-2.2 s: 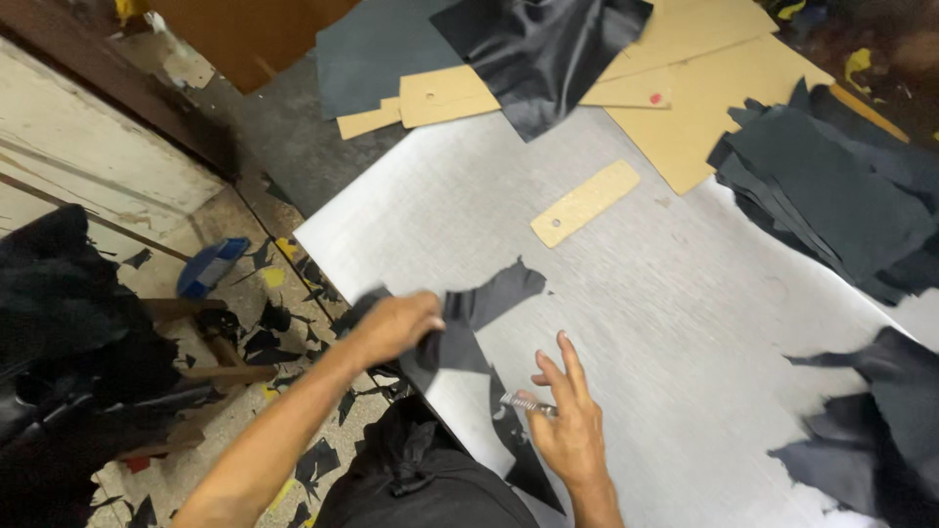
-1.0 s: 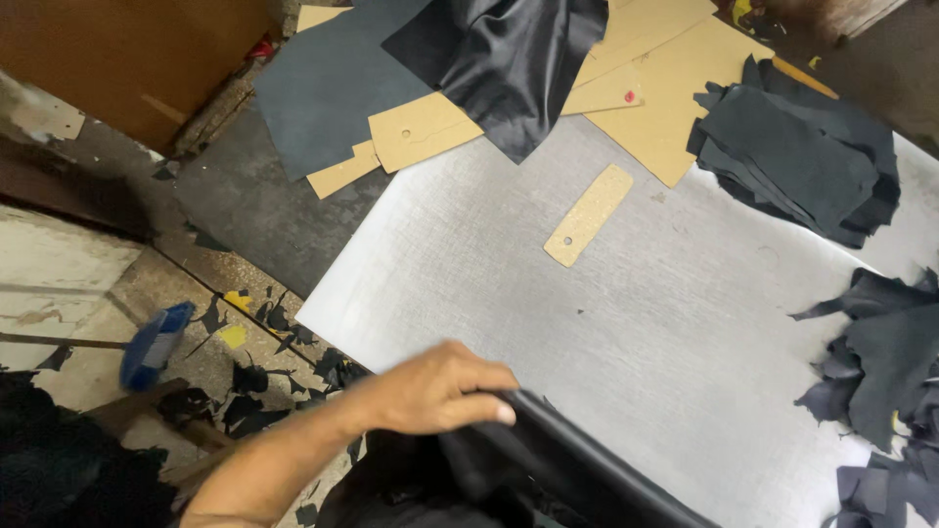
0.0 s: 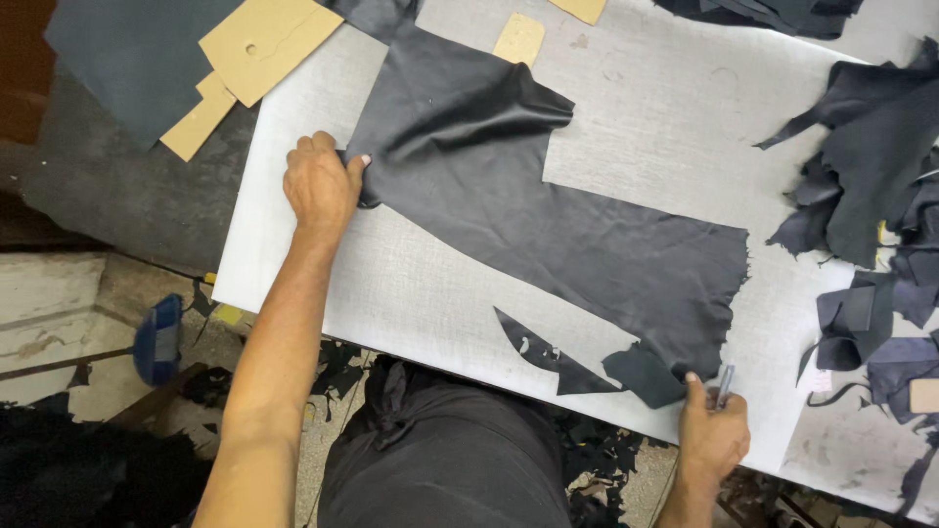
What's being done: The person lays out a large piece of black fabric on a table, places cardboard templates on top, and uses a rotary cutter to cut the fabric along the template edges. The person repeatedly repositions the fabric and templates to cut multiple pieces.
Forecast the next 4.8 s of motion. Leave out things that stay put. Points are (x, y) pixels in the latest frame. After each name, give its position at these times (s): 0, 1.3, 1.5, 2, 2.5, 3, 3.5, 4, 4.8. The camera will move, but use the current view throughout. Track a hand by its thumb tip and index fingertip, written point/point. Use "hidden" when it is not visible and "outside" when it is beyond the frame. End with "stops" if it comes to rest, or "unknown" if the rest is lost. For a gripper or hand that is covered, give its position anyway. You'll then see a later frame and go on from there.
L-shaped black leather piece: (528, 220) (520, 270) (523, 278) (512, 246) (489, 218) stops
slim metal cutting knife: (725, 387) (765, 438) (758, 424) (570, 298) (545, 221) (542, 239) (541, 215) (593, 451) (670, 347)
long curved cardboard template: (271, 37) (271, 37) (271, 37) (271, 37) outside outside outside (462, 270) (454, 268)
left hand: (366, 164)/(331, 150) (678, 376)/(688, 313) (699, 418)/(731, 371) (396, 241)/(369, 182) (372, 57)/outside outside outside (361, 257)/(381, 245) (304, 184)/(293, 165)
right hand: (692, 379)/(709, 397) (737, 432)/(741, 434) (733, 418)/(737, 422) (561, 301)/(572, 302) (543, 222)/(552, 230) (541, 234)/(547, 241) (539, 213)/(549, 219) (586, 419)/(594, 424) (660, 327)/(676, 325)

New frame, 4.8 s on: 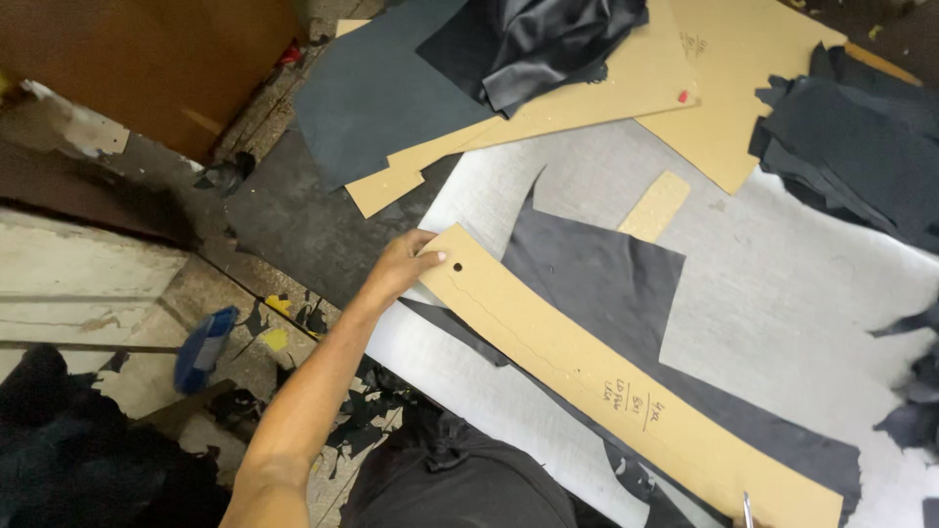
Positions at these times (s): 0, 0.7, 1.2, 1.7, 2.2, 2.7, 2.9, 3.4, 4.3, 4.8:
L-shaped black leather piece: (624, 323) (624, 323) (609, 365) (802, 466) outside outside outside stops
slim metal cutting knife: (748, 510) outside outside (802, 510) outside outside outside (861, 319) hidden hidden
small triangular black leather scrap: (634, 477) (634, 477) (634, 477) (634, 477) (634, 477) (634, 477) (638, 493) (614, 495) hidden hidden
long curved cardboard template: (609, 389) (468, 82) hidden hidden hidden (592, 96) stops
broad glossy black leather hides: (88, 447) (88, 447) (88, 447) (88, 447) (88, 447) (88, 447) (88, 447) (88, 447) outside outside
left hand: (438, 262)/(431, 242) (358, 93)/(352, 80) (485, 322)/(462, 315) (702, 486)/(695, 449) (726, 509)/(735, 475) (566, 432)/(538, 416) (593, 461)/(580, 451) (561, 506)/(562, 497) outside outside
right hand: (740, 485)/(755, 488) outside outside (754, 488)/(750, 477) (883, 417)/(879, 407) outside outside (838, 328)/(874, 310) (470, 416)/(468, 406) outside

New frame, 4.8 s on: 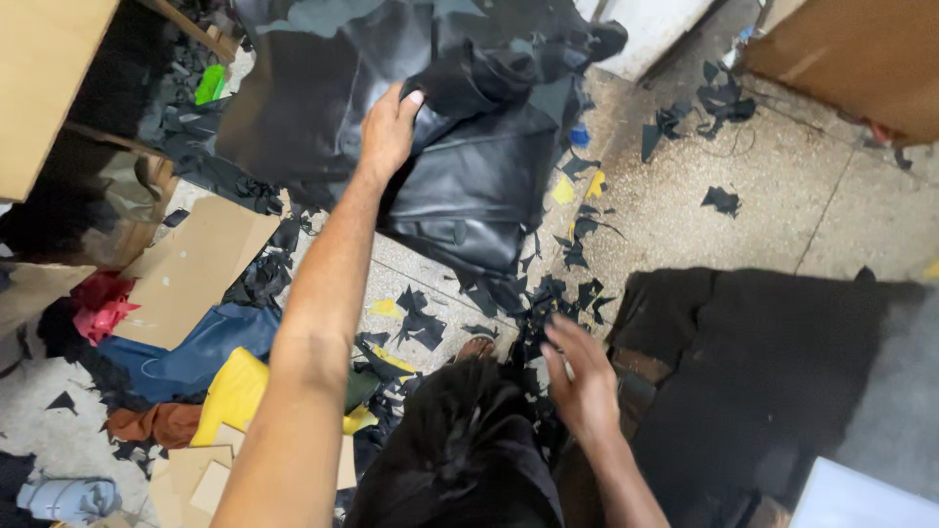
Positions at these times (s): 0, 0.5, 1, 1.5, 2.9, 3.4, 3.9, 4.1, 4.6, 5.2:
large black leather hide with a hole: (462, 205) (462, 205) (462, 205) (480, 212) outside outside outside outside outside outside
smaller ragged black leather hide: hidden hidden hidden (486, 175) outside outside outside outside outside outside
broad glossy black leather hides: (418, 81) (365, 54) (395, 65) (426, 79) (593, 295) stops
left hand: (430, 90)/(424, 84) (337, 54)/(361, 43) (385, 70)/(390, 67) (443, 131)/(441, 82) outside outside outside outside outside outside
right hand: (549, 349)/(555, 330) (504, 212)/(493, 165) (521, 212)/(507, 167) (563, 217)/(554, 200) outside outside outside outside outside outside

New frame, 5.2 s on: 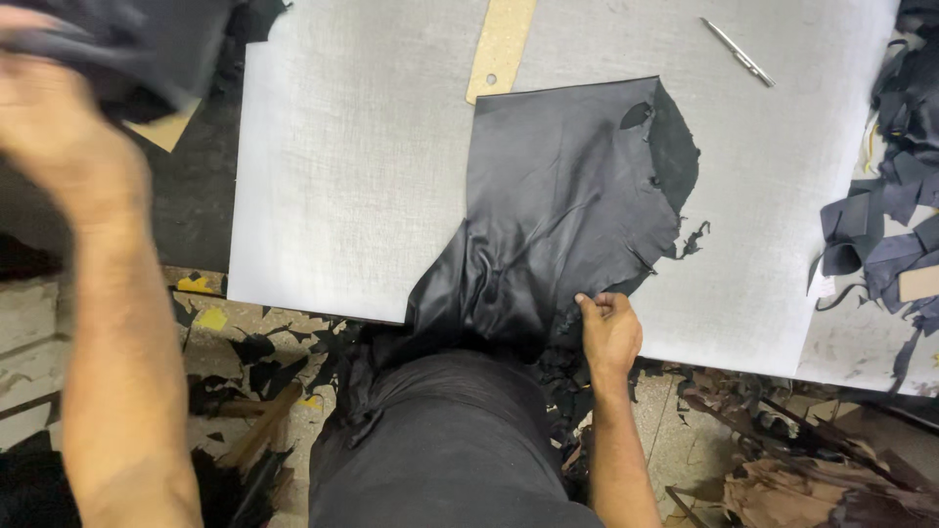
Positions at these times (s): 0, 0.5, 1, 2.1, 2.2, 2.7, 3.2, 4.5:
large black leather hide with a hole: (543, 220) (561, 240) (379, 306) (498, 196) (503, 227) (510, 241) (497, 286) (430, 270)
smaller ragged black leather hide: (139, 51) (154, 158) (154, 158) (154, 158) (154, 158) (154, 158) (154, 158) (198, 98)
left hand: (140, 71)/(140, 42) (496, 332)/(488, 277) (96, 372)/(134, 353) (241, 242)/(261, 236) (307, 279)/(315, 273) (338, 244)/(307, 244) (371, 322)/(360, 330) (213, 105)/(194, 92)
right hand: (581, 299)/(601, 300) (515, 320)/(516, 316) (575, 291)/(615, 274) unknown

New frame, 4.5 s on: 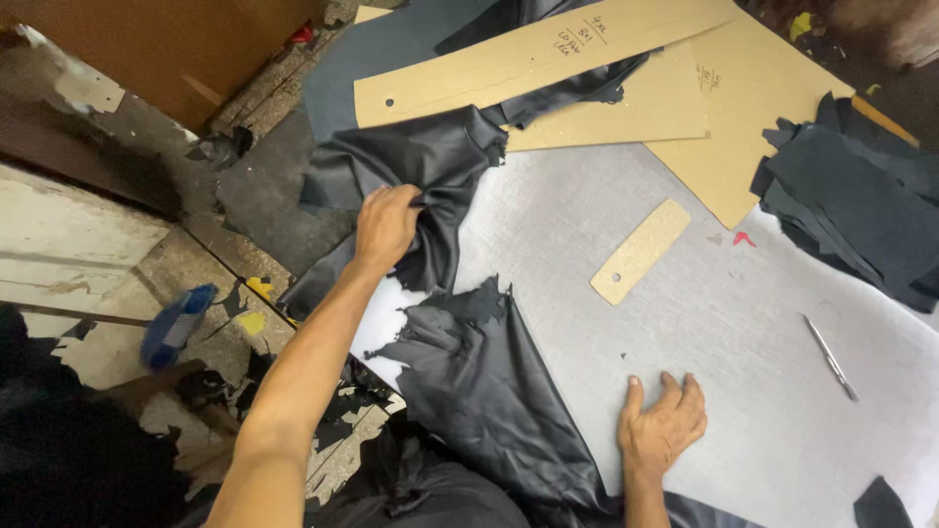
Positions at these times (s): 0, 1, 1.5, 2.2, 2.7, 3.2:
smaller ragged black leather hide: (411, 198) (409, 269) stops
grey-backed cut leather panel: (359, 66) (406, 42) (432, 71) (305, 79) (696, 416) (686, 434)
left hand: (416, 206)/(411, 194) (370, 77)/(324, 53) (410, 26)/(397, 6) (423, 114)/(413, 108) (534, 419)/(542, 396) (519, 430)/(527, 405)
right hand: (631, 383)/(668, 377) (635, 398)/(670, 391) (629, 394)/(667, 387) (633, 382)/(667, 374) outside outside

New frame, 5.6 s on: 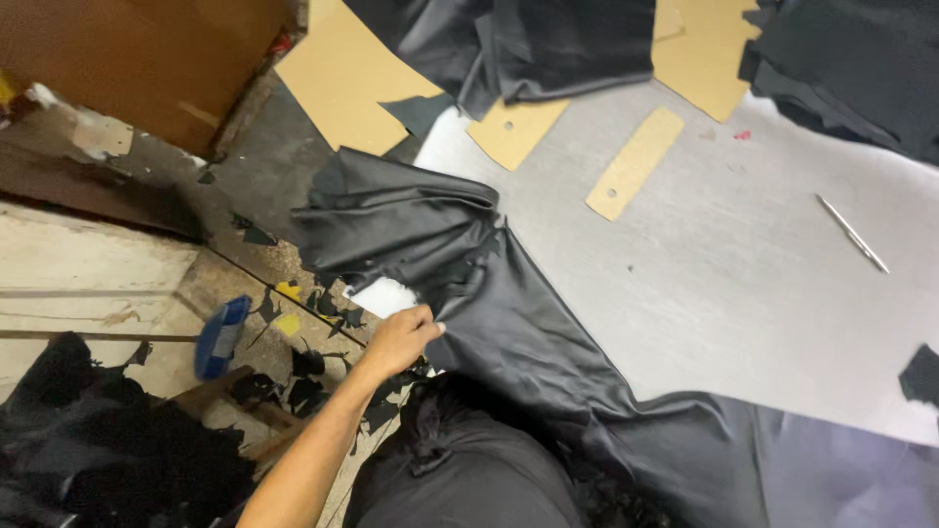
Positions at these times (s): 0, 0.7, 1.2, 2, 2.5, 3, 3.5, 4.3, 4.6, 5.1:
large black leather hide with a hole: (602, 418) (908, 97) (634, 275) (609, 341) (618, 353) (596, 350) (598, 355) (635, 348) (582, 342) (623, 355)
smaller ragged black leather hide: (396, 220) (396, 220) (396, 220) (396, 220) (369, 203) (271, 137) hidden hidden hidden hidden
left hand: (432, 327)/(420, 318) outside (374, 187)/(376, 182) (341, 251)/(351, 241) (347, 261)/(313, 205) (192, 141)/(191, 114) unknown

